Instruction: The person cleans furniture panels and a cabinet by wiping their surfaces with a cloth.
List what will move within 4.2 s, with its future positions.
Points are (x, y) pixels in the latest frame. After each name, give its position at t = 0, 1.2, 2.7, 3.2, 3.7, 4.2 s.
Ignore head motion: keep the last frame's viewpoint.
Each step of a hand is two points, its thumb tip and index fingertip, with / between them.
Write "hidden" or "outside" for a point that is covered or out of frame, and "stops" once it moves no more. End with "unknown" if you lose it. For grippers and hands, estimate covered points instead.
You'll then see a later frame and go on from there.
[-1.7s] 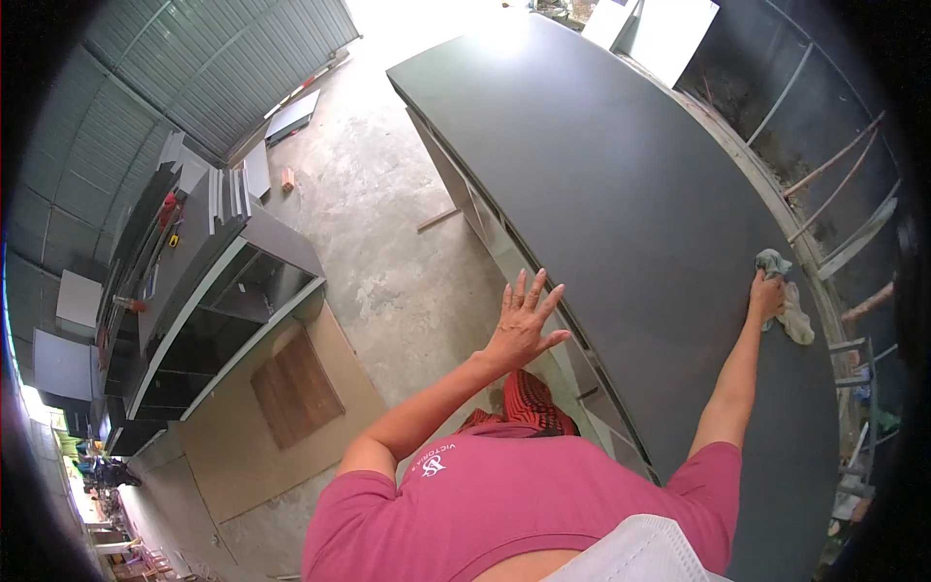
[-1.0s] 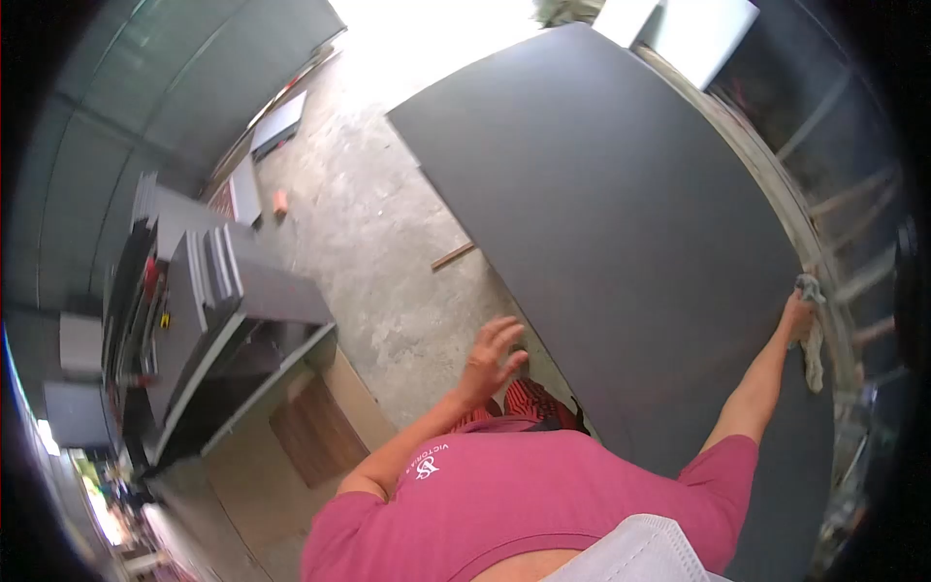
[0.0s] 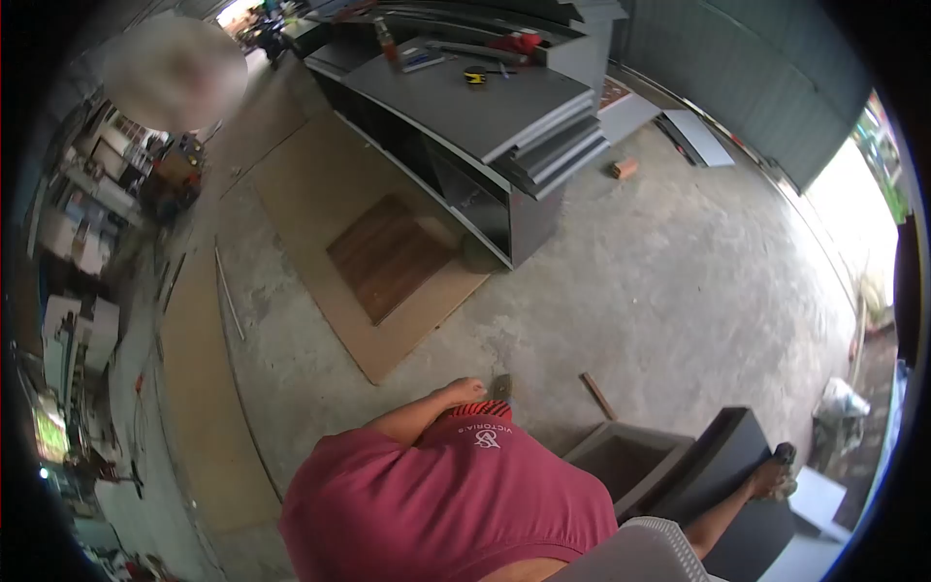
grey-green wiping cloth: (784, 469) (489, 99) (346, 69) (331, 75) (348, 61) (352, 55)
left hand: (485, 390)/(481, 390) (482, 397)/(478, 403) (322, 212)/(326, 221) (317, 203)/(318, 209) (263, 151)/(265, 155) (281, 151)/(279, 155)
right hand: (783, 454)/(787, 466) (491, 116)/(497, 98) (349, 74)/(352, 65) (333, 75)/(336, 69) (348, 59)/(354, 54) (353, 54)/(359, 50)

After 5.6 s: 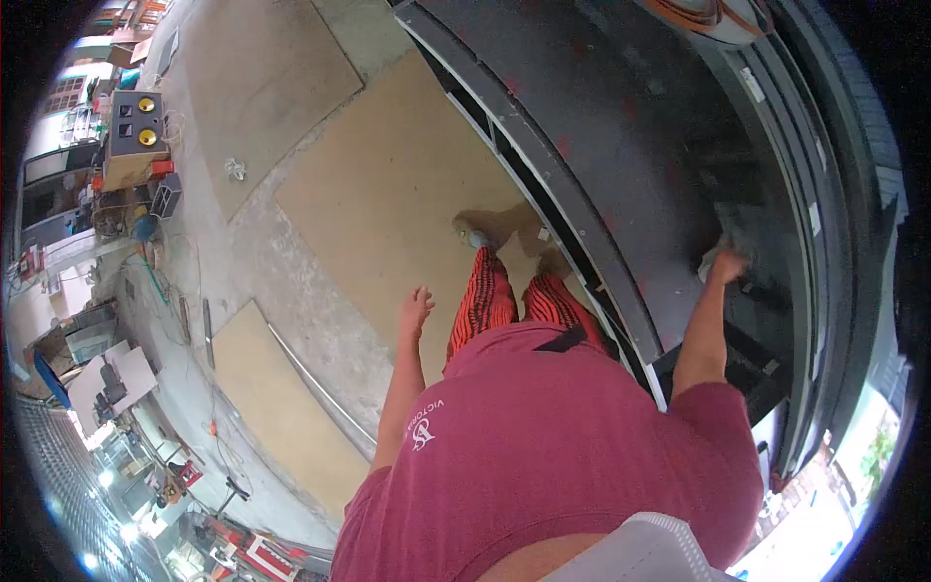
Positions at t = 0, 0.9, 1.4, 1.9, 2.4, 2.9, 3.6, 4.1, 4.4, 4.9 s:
grey-green wiping cloth: (716, 256) (593, 160) (590, 113) (527, 115) (525, 101) (433, 12) (638, 96) (708, 250) (660, 99) outside
left hand: (425, 287)/(423, 286) (421, 282)/(420, 281) (357, 256)/(363, 259) (365, 276)/(370, 278) (363, 259)/(368, 262) (354, 268)/(361, 272) (355, 177)/(354, 182) (391, 159)/(390, 163) (361, 219)/(363, 225) (351, 206)/(356, 214)
right hand: (716, 238)/(727, 231) (593, 185)/(606, 162) (581, 126)/(604, 118) (530, 133)/(558, 111) (522, 125)/(538, 103) (435, 34)/(439, 13) (635, 116)/(658, 108) (700, 235)/(709, 251) (639, 98)/(662, 103) outside

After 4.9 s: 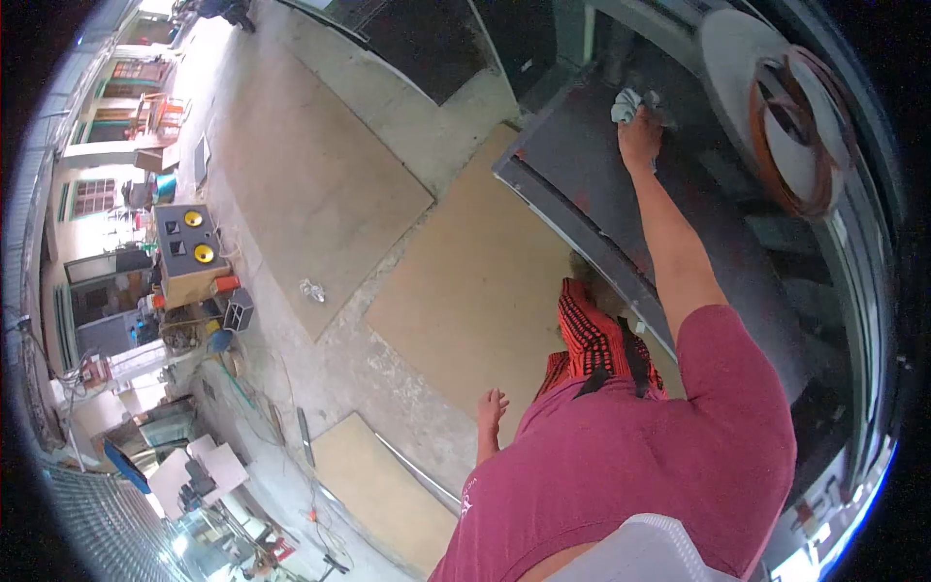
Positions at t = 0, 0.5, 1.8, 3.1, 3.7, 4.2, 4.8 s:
grey-green wiping cloth: (631, 106) (468, 183) (394, 34) (291, 11) (276, 26) (265, 25) (272, 5)
left hand: (496, 388)/(498, 388) (478, 335)/(478, 338) (343, 245)/(350, 251) (327, 135)/(333, 141) (296, 108)/(301, 114) (274, 102)/(279, 107) (266, 78)/(270, 83)
right hand: (626, 120)/(641, 105) (486, 195)/(483, 171) (385, 37)/(402, 24) (303, 10)/(295, 2) (284, 23)/(279, 18) (273, 24)/(268, 18) (281, 1)/outside

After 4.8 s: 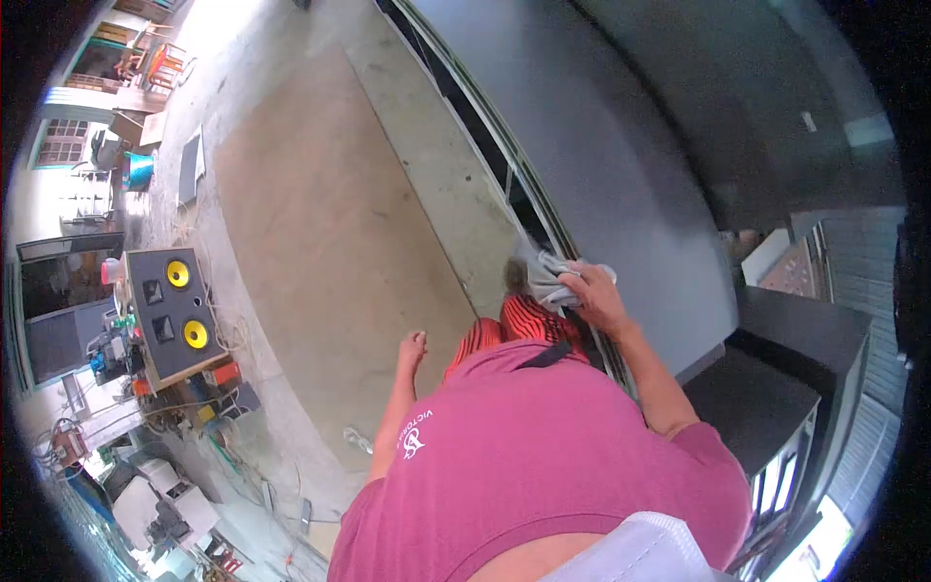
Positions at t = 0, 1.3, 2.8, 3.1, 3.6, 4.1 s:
grey-green wiping cloth: (550, 278) (477, 34) outside outside outside outside
left hand: (424, 329)/(425, 332) (347, 175)/(351, 183) outside outside outside outside
right hand: (581, 300)/(564, 274) (481, 62)/(484, 38) outside outside outside outside

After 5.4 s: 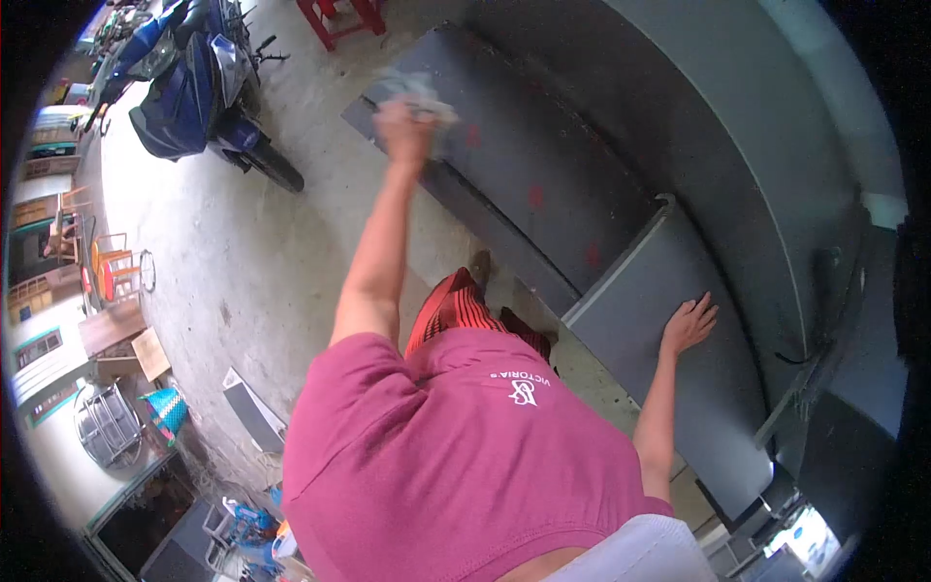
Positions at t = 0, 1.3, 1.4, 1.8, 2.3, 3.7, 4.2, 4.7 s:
grey-green wiping cloth: (415, 99) (326, 97) (363, 106) (577, 357) (684, 446) (766, 510) (779, 504) (790, 442)
left hand: (430, 116)/(416, 103) (333, 103)/(329, 100) (367, 114)/(352, 101) (572, 354)/(582, 338) (680, 448)/(692, 441) (765, 511)/(771, 504) (762, 490)/(764, 478) (731, 472)/(733, 467)
right hand: (693, 304)/(710, 295) (695, 299)/(711, 290) (697, 303)/(715, 296) (652, 333)/(672, 323) (619, 489)/(630, 486) (685, 538)/(682, 530) (778, 508)/(779, 503) (787, 448)/(788, 438)

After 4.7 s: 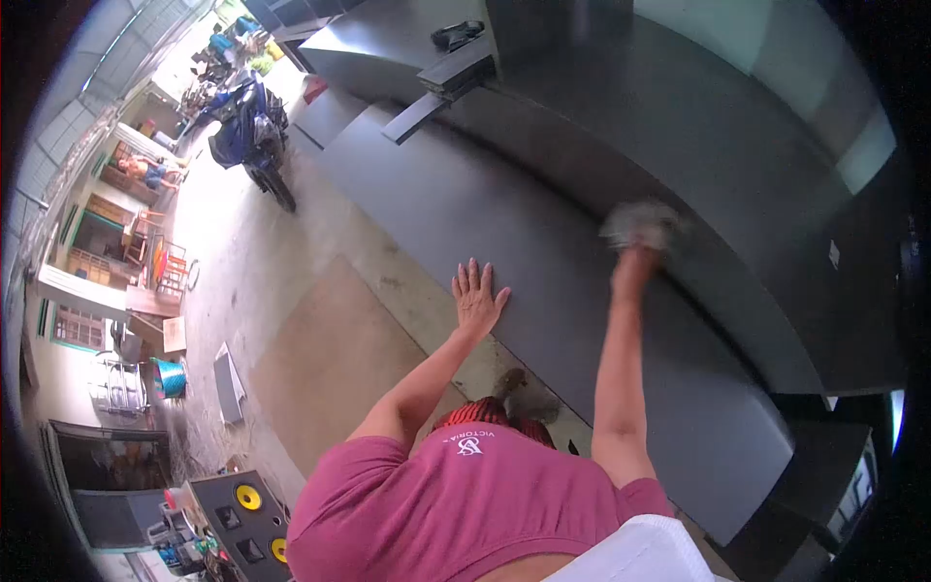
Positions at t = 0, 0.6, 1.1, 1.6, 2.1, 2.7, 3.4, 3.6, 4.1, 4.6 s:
grey-green wiping cloth: (643, 227) (570, 149) (497, 126) (390, 78) (339, 57) (389, 92) (320, 52) (297, 47) (324, 75) (335, 75)
left hand: (504, 288)/(484, 263) (561, 166)/(556, 137) (502, 142)/(490, 131) (396, 81)/(389, 76) (346, 62)/(336, 60) (384, 102)/(387, 93) (326, 60)/(317, 55) (305, 50)/(294, 51) (330, 75)/(324, 78) (331, 78)/(335, 71)
right hand: (636, 231)/(643, 230) (619, 283)/(634, 279) (594, 278)/(615, 276) (577, 274)/(595, 268) (395, 143)/(404, 131) (393, 134)/(404, 126) (370, 124)/(379, 114) (345, 108)/(353, 101) stops

